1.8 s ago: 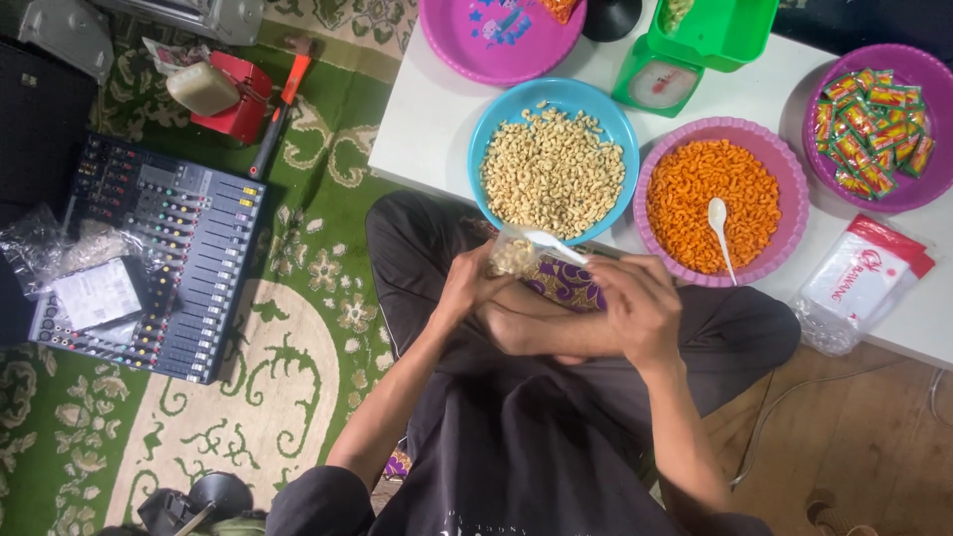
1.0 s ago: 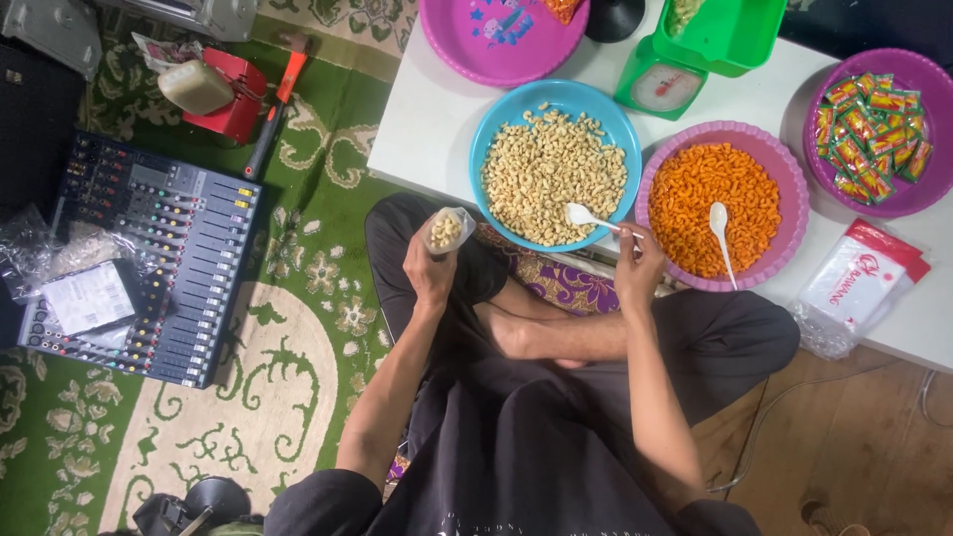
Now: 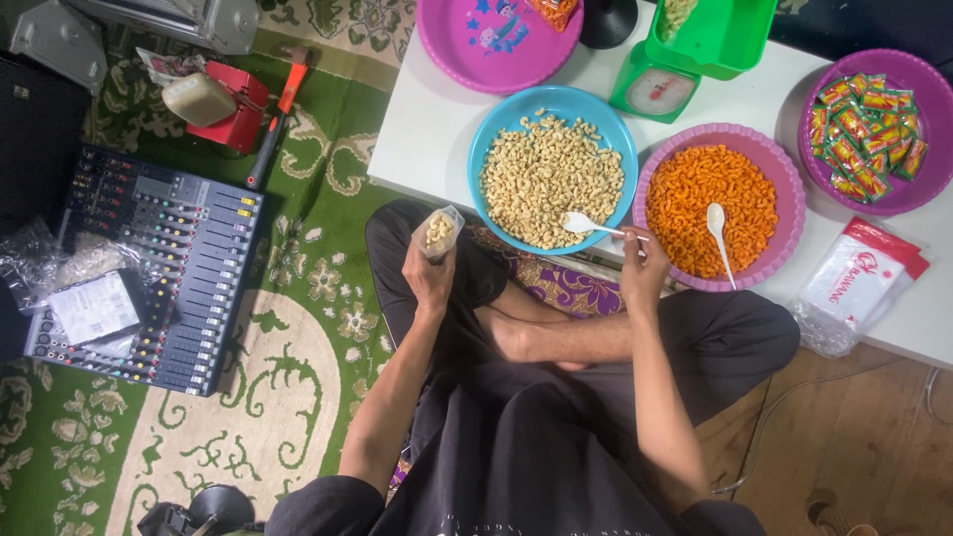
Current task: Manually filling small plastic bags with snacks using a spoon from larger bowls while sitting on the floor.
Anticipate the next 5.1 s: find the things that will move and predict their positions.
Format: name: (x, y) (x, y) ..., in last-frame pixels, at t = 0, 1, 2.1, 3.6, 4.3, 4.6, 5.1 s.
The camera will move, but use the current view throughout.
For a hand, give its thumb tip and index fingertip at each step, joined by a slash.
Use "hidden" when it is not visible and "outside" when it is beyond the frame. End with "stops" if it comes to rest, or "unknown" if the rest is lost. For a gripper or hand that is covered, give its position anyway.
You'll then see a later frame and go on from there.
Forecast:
small clear plastic snack bag: (439, 232) (466, 232) stops
white plastic spoon: (596, 226) (625, 222) (604, 230) (555, 193) (595, 220) (625, 223) (606, 229)
left hand: (455, 238)/(427, 228) (486, 252)/(464, 235) (479, 257)/(455, 237) (470, 251)/(442, 240) (470, 249)/(445, 233) stops
right hand: (631, 235)/(621, 229) (663, 243)/(658, 234) (634, 242)/(627, 235) (593, 201)/(578, 205) (630, 231)/(621, 231) (647, 241)/(643, 233) (631, 240)/(623, 236)

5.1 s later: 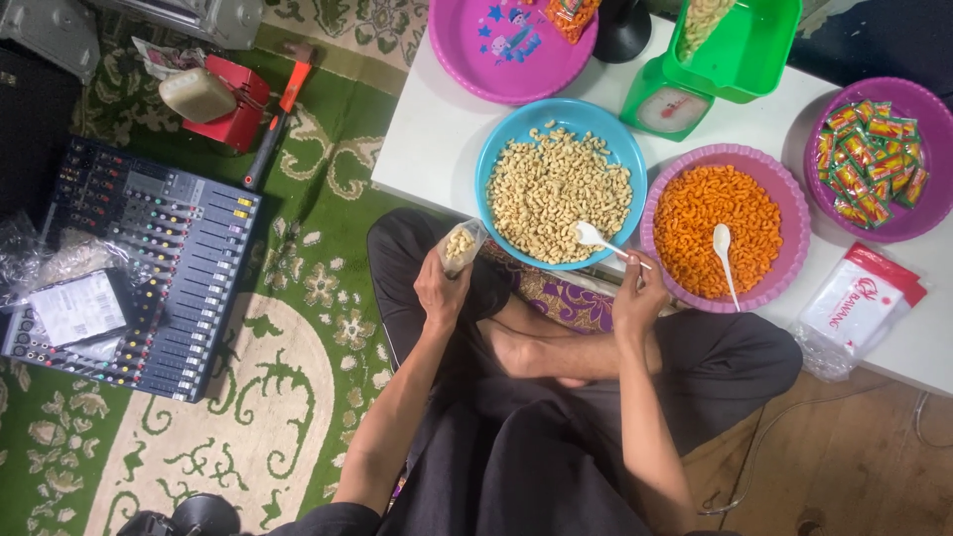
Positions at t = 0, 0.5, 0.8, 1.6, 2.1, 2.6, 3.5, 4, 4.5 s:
small clear plastic snack bag: (460, 246) (459, 246) (457, 245) (457, 245) (457, 244) (460, 243) (460, 243) (459, 244) (530, 265)
white plastic spoon: (608, 244) (615, 248) (613, 252) (609, 252) (598, 245) (591, 248) (588, 239) (596, 240) (635, 250)
left hand: (468, 257)/(446, 242) (468, 257)/(444, 242) (467, 258)/(444, 244) (466, 257)/(444, 244) (467, 257)/(443, 244) (468, 257)/(444, 243) (469, 257)/(446, 241) (468, 258)/(446, 242) (535, 301)/(518, 274)
right hand: (633, 257)/(624, 252) (642, 267)/(637, 259) (642, 266)/(635, 261) (643, 266)/(635, 260) (623, 257)/(615, 254) (623, 262)/(617, 255) (614, 245)/(604, 243) (628, 258)/(622, 252) (680, 270)/(673, 261)

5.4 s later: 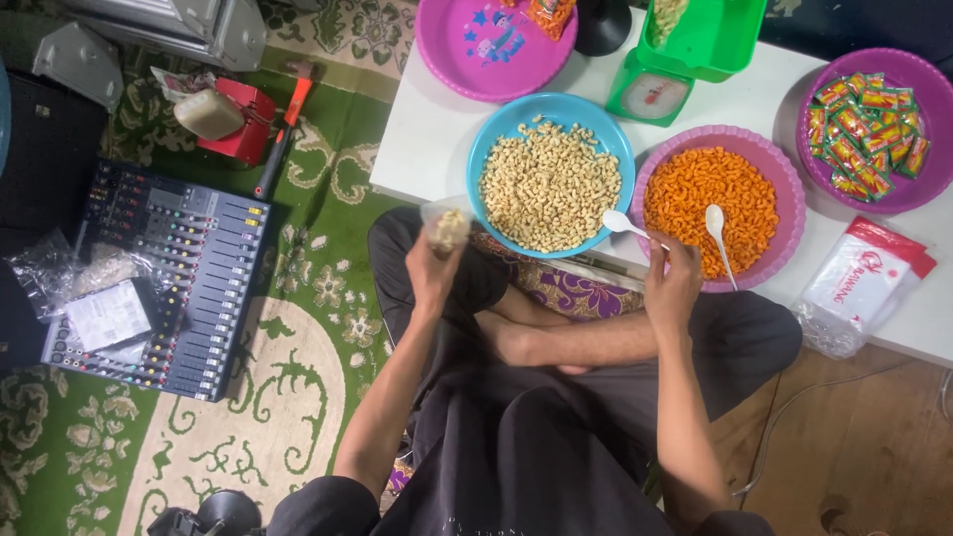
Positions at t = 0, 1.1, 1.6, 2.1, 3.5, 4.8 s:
small clear plastic snack bag: (447, 226) (433, 235) (432, 235) (433, 234) (484, 243) (528, 275)
white plastic spoon: (636, 229) (606, 236) (610, 233) (588, 223) (612, 223) (542, 277)
left hand: (468, 245)/(441, 223) (450, 244)/(425, 229) (450, 245)/(426, 229) (451, 246)/(427, 230) (495, 266)/(476, 241) (529, 310)/(519, 273)
right hand: (655, 243)/(648, 237) (634, 250)/(628, 243) (640, 248)/(631, 240) (620, 235)/(610, 229) (652, 242)/(645, 234) (586, 299)/(564, 290)

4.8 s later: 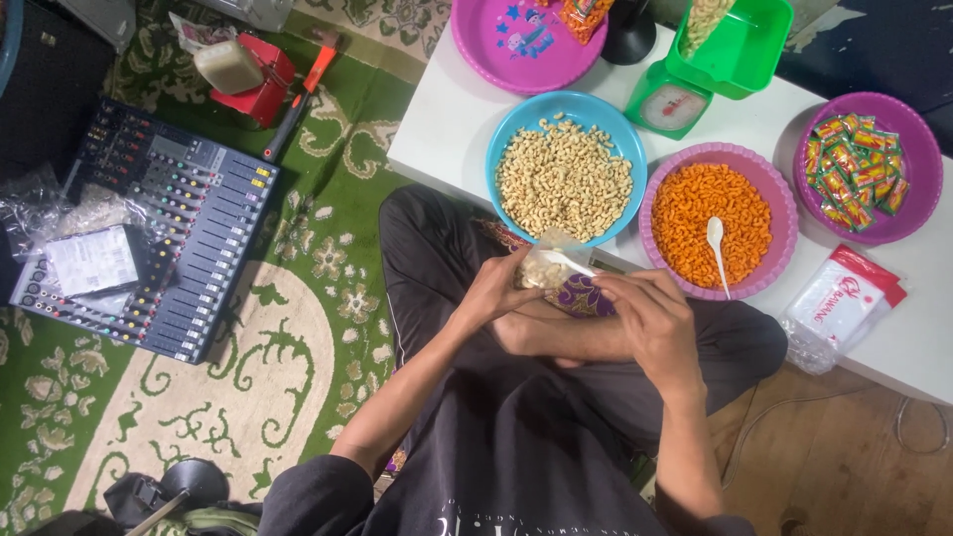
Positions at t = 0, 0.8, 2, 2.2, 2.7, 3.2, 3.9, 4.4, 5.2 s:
small clear plastic snack bag: (545, 265) (550, 264) (552, 267) (550, 267) (550, 270) (550, 268) (548, 264) (493, 238) (495, 230)
white plastic spoon: (570, 264) (563, 267) (570, 272) (564, 276) (557, 277) (562, 273) (562, 272) (630, 233) (610, 234)
left hand: (543, 299)/(536, 263) (545, 299)/(542, 260) (550, 293)/(543, 250) (549, 293)/(542, 250) (549, 292)/(540, 249) (549, 292)/(541, 252) (546, 289)/(538, 251) (518, 271)/(492, 236) (517, 255)/(493, 236)
right hand: (612, 289)/(592, 278) (601, 289)/(580, 278) (615, 321)/(594, 299) (608, 322)/(589, 305) (597, 308)/(565, 298) (605, 290)/(574, 289) (591, 296)/(573, 291) (657, 251)/(651, 245) (640, 251)/(635, 242)

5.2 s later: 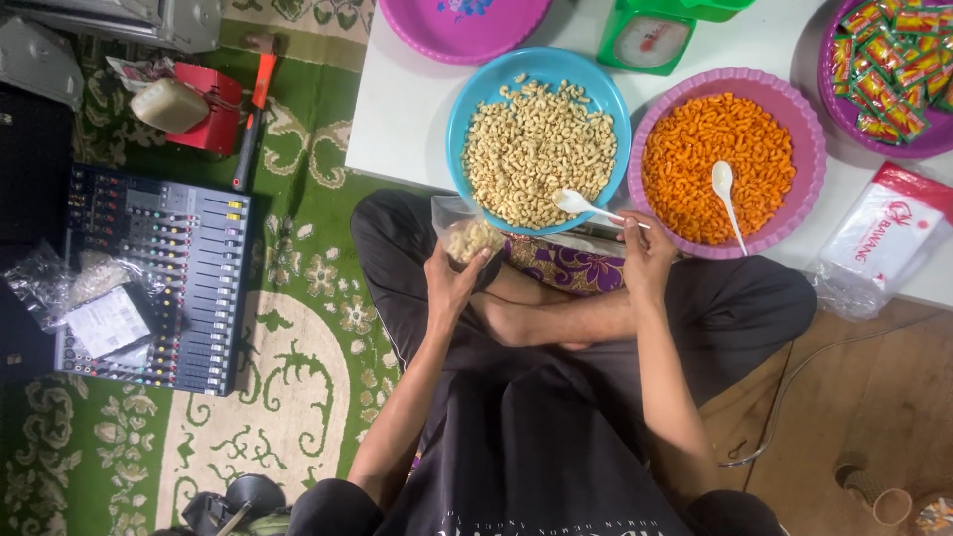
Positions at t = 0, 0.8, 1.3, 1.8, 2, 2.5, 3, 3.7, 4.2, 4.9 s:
small clear plastic snack bag: (466, 231) (512, 237) (508, 247) (438, 230) (394, 230) (396, 233) (395, 233) (398, 234) (398, 233) (450, 234)
white plastic spoon: (593, 208) (608, 227) (539, 263) (584, 206) (582, 211) (571, 209) (577, 213) (569, 209) (576, 208) (583, 208)
left hand: (492, 254)/(466, 236) (523, 270)/(499, 237) (522, 278)/(500, 242) (467, 250)/(436, 229) (421, 236)/(386, 221) (422, 234)/(388, 223) (423, 237)/(389, 225) (426, 237)/(392, 225) (425, 236)/(392, 224) (474, 259)/(450, 230)
right hand: (628, 222)/(621, 214) (658, 243)/(650, 235) (575, 288)/(560, 280) (623, 225)/(615, 216) (612, 224)/(606, 216) (593, 217)/(586, 210) (608, 227)/(600, 219) (592, 219)/(584, 214) (607, 228)/(598, 219) (629, 227)/(621, 219)

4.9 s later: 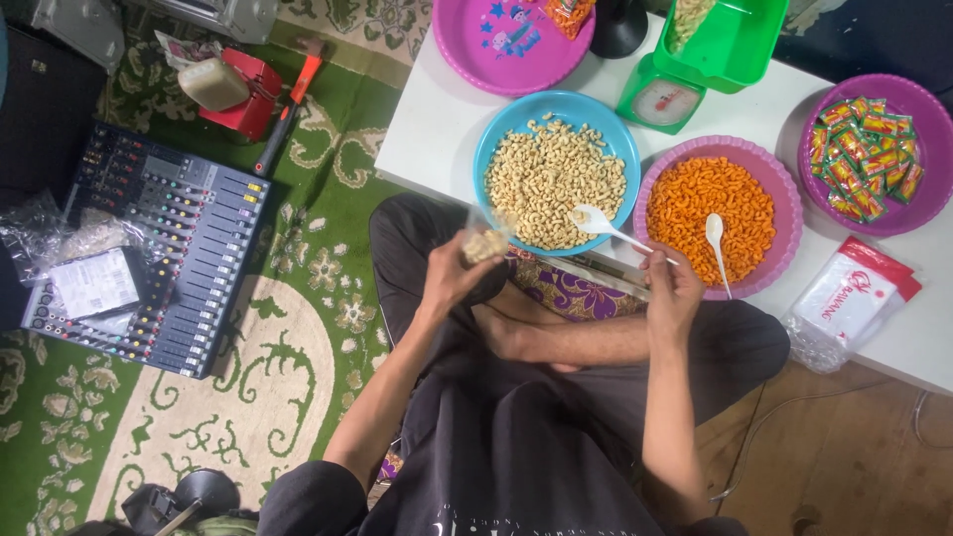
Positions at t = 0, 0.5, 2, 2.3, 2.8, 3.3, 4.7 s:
small clear plastic snack bag: (484, 238) (532, 254) (445, 231) (508, 236) (537, 245) (536, 249) (444, 239)
white plastic spoon: (615, 231) (580, 259) (610, 239) (642, 236) (567, 257) (554, 257) (615, 221)
left hand: (503, 265)/(483, 235) (543, 287)/(529, 258) (469, 242)/(440, 223) (518, 268)/(496, 241) (541, 281)/(521, 254) (539, 284)/(526, 241) (470, 241)/(437, 229)
right hand: (657, 253)/(650, 245) (617, 289)/(601, 277) (642, 262)/(635, 252) (682, 264)/(676, 253) (604, 286)/(590, 276) (586, 283)/(572, 273) (625, 231)/(618, 224)

